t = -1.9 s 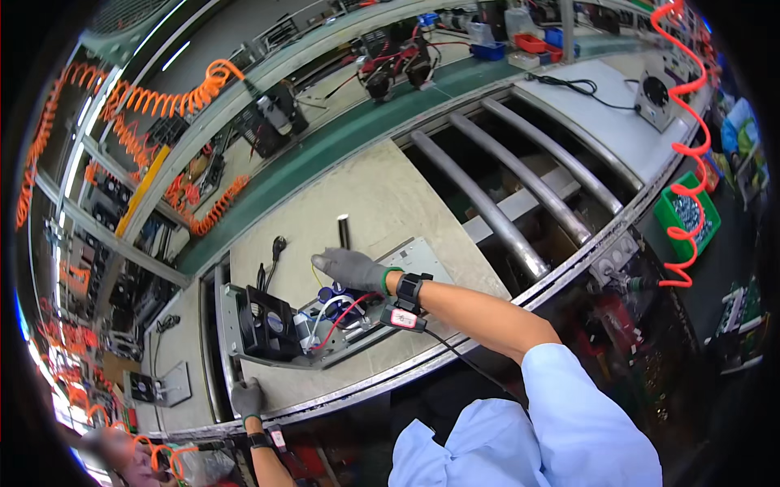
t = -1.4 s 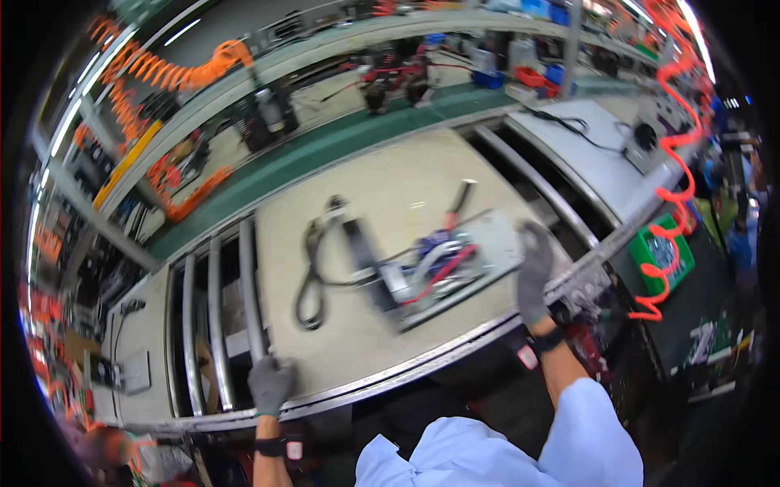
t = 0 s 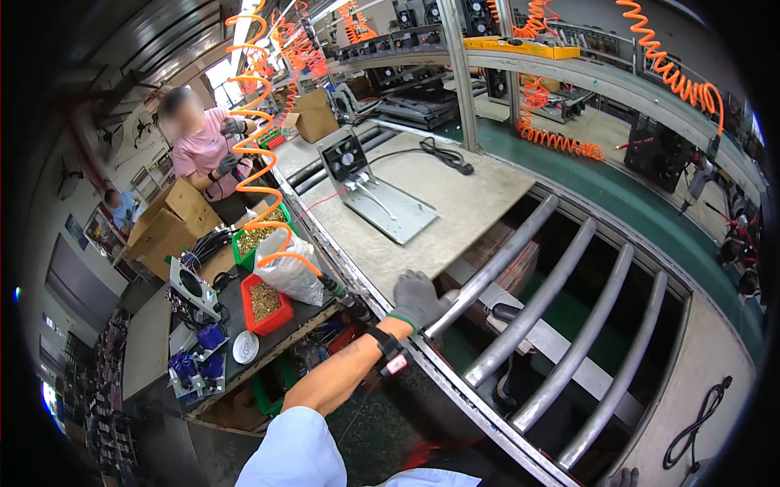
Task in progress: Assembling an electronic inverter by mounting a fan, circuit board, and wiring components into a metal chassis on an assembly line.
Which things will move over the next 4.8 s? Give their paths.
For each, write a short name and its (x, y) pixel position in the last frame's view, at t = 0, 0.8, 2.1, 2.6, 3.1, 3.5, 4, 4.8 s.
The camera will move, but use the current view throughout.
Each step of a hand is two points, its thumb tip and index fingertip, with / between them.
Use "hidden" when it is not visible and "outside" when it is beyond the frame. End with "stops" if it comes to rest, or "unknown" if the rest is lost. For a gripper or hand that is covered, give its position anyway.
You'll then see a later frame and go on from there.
L-shaped metal chassis with fan and loose wires: (375, 195) (557, 341) (573, 388) (567, 405) (590, 410) (569, 409) (579, 416) (579, 389)
beige pallet board: (414, 205) (562, 315) stops
left hand: (455, 293)/(417, 271) (518, 388)/(508, 360) (546, 345)/(527, 337) (530, 368)/(524, 358) (487, 365)/(481, 337) (273, 310)/(272, 307) (284, 303)/(283, 298) (276, 300)/(275, 297)
right hand: (610, 475)/(626, 470) (575, 389)/(585, 374) (611, 428)/(619, 423) (603, 410)/(619, 389) (522, 373)/(539, 334) (591, 419)/(616, 390) (546, 387)/(553, 362) (548, 329)/(550, 321)

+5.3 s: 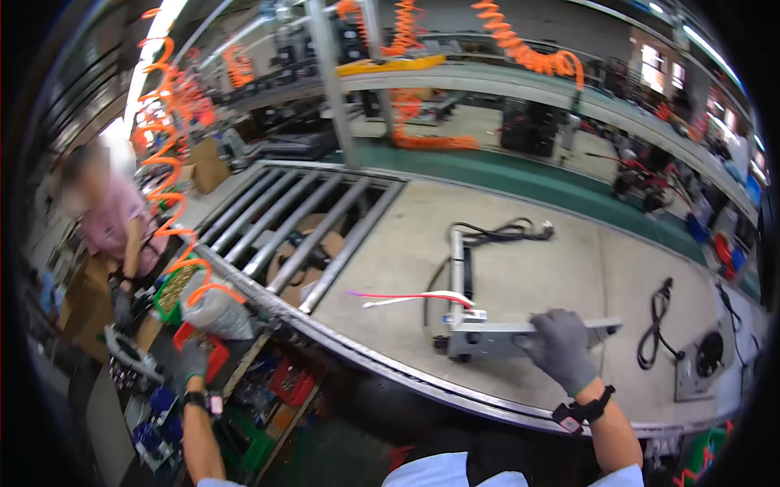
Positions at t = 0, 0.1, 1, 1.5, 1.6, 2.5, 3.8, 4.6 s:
silver pneumatic screwdriver: hidden hidden hidden hidden hidden (560, 438) (524, 434) (545, 426)
few small brass screws: hidden (204, 339) (498, 379) (515, 377) stops
left hand: (204, 343)/(202, 345) (203, 341)/(200, 344) (499, 383)/(501, 377) (500, 384)/(505, 367) (491, 385)/(496, 367) (512, 375)/(508, 372) (499, 376)/(499, 371) (189, 303)/(188, 298)
right hand: (518, 344)/(533, 326) (514, 341)/(532, 327) (567, 372)/(579, 351) (644, 469)/(658, 466) (642, 467)/(654, 463) (552, 479)/(554, 466) (509, 464)/(520, 454) (531, 452)/(537, 437)

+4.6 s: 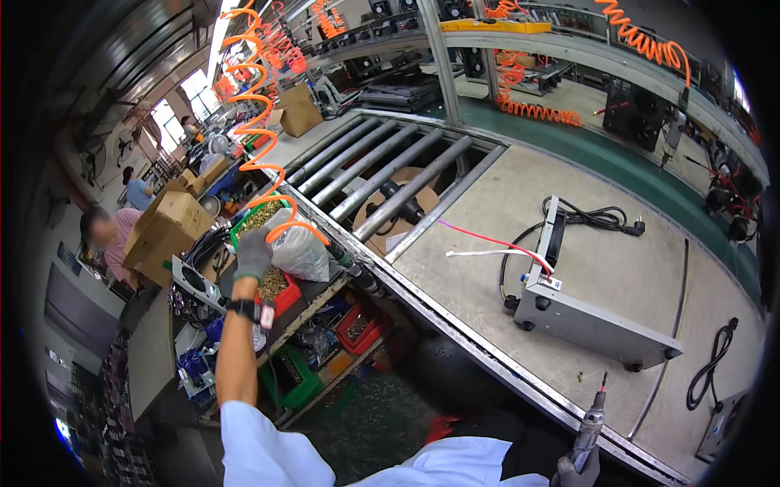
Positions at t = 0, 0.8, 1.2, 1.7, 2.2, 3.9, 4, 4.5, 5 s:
silver pneumatic screwdriver: (587, 436) (577, 427) (579, 430) (582, 429) (576, 427) (596, 411) (596, 411) (597, 412) (593, 438)
left hand: (267, 239)/(268, 234) (273, 224)/(274, 224) (255, 231)/(258, 231) (257, 214)/(261, 221) (273, 232)/(272, 229) (623, 322)/(619, 324) (624, 322)/(618, 324) (619, 321)/(614, 326) (615, 322)/(622, 316)
right hand: (565, 459)/(576, 445) (553, 452)/(566, 440) (556, 453)/(568, 445) (559, 452)/(573, 436) (549, 453)/(565, 441) (575, 439)/(573, 434) (575, 438)/(572, 435) (583, 431)/(571, 437) (575, 456)/(572, 457)

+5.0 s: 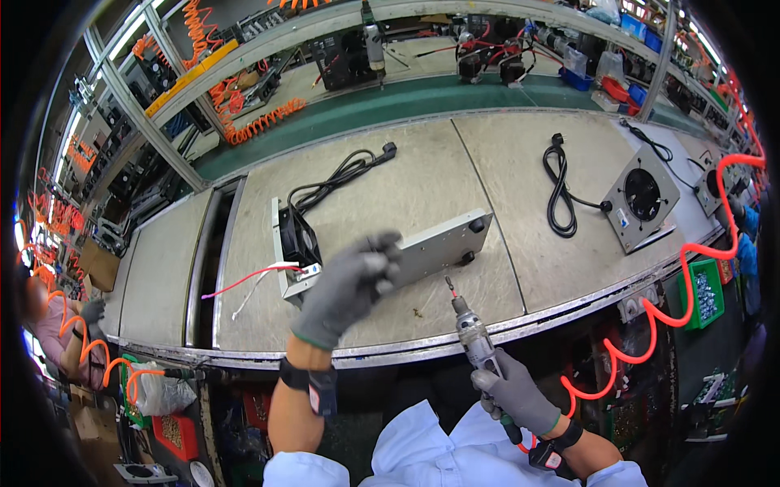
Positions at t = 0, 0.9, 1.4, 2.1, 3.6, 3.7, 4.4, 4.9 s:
L-shaped metal chassis with fan and loose wires: (378, 262) (378, 262) (378, 262) (378, 262) (378, 262) (378, 262) (387, 281) (401, 280)
silver pneumatic screwdriver: (479, 347) (459, 359) (479, 356) (463, 362) (464, 335) (464, 334) (462, 338) (458, 344)
left hand: (383, 257)/(395, 243) (398, 311)/(403, 310) (420, 318)/(424, 308) (413, 290)/(422, 298) (389, 285)/(394, 276) (385, 271)/(391, 261) (418, 265)/(418, 271) (420, 268)/(419, 269)
right hand: (473, 376)/(479, 374) (455, 390)/(463, 383) (475, 385)/(481, 377) (462, 396)/(469, 382) (462, 361)/(467, 363) (461, 361)/(467, 363) (457, 363)/(462, 360) (453, 363)/(456, 362)

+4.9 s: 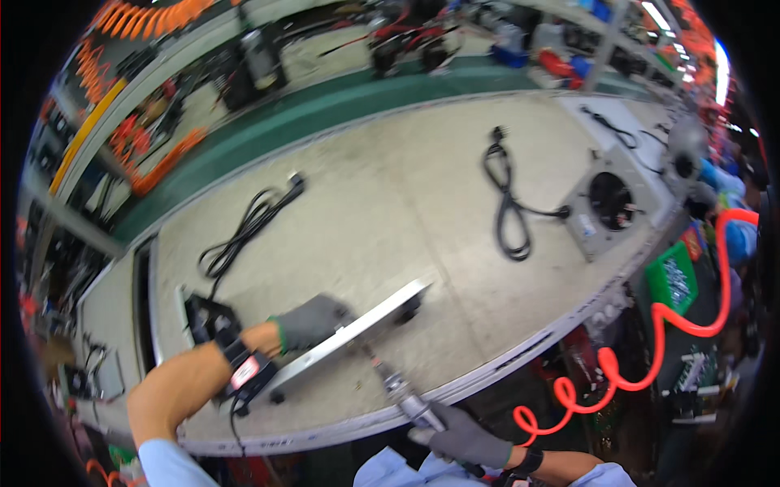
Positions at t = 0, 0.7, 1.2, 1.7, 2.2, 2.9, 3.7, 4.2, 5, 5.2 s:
L-shaped metal chassis with fan and loose wires: (335, 343) (307, 340) stops
silver pneumatic screwdriver: (412, 405) (403, 402) (434, 416) (437, 419) (431, 420) (399, 443) (378, 450) (360, 441) (350, 440) (347, 440)
left hand: (353, 328)/(352, 324) (343, 322)/(344, 325) (286, 318)/(302, 298) (337, 376)/(343, 375) (351, 367)/(348, 362) (320, 384)/(327, 387) (302, 408)/(314, 412) (291, 430)/(299, 408) (225, 344)/(235, 329) (234, 339)/(245, 319)
right hand: (410, 432)/(415, 421) (401, 429)/(402, 421) (429, 447)/(435, 436) (438, 451)/(446, 439) (430, 452)/(436, 436) (402, 471)/(404, 449) (395, 483)/(400, 466) (367, 474)/(379, 463) (355, 474)/(367, 461) (351, 474)/(363, 461)

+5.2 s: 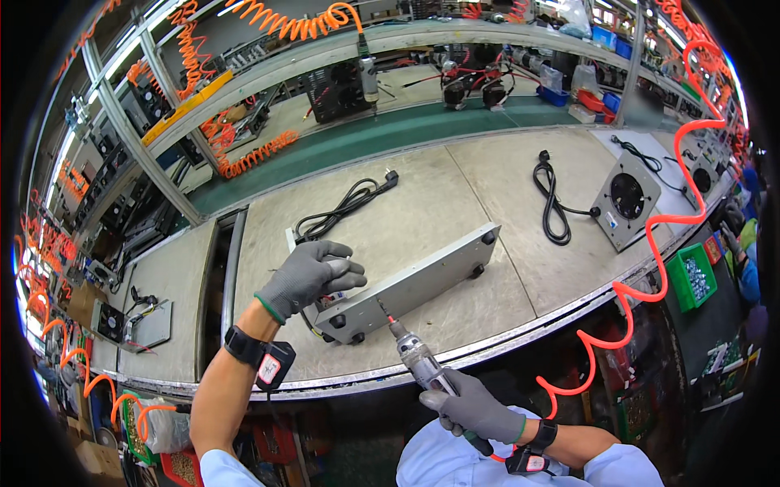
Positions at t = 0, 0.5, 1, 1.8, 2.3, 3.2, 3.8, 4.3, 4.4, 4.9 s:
silver pneumatic screwdriver: (423, 364) (420, 364) (411, 368) (457, 382) (490, 373) (471, 382) (462, 373) (436, 369) (431, 368) (420, 378)
left hand: (344, 263)/(351, 256) (372, 294)/(366, 298) (362, 293)/(354, 297) (375, 308)/(386, 289) (424, 330)/(422, 326) (417, 310)/(414, 329) (404, 351)/(409, 335) (365, 250)/(368, 255) (375, 265)/(375, 269) (368, 297)/(365, 299)
right hand: (423, 395)/(430, 394) (420, 397)/(427, 397) (407, 393)/(408, 392) (451, 406)/(455, 400) (487, 401)/(494, 398) (467, 411)/(469, 403) (459, 397)/(459, 391) (440, 393)/(447, 395) (435, 392)/(443, 395) (414, 395)/(411, 387)

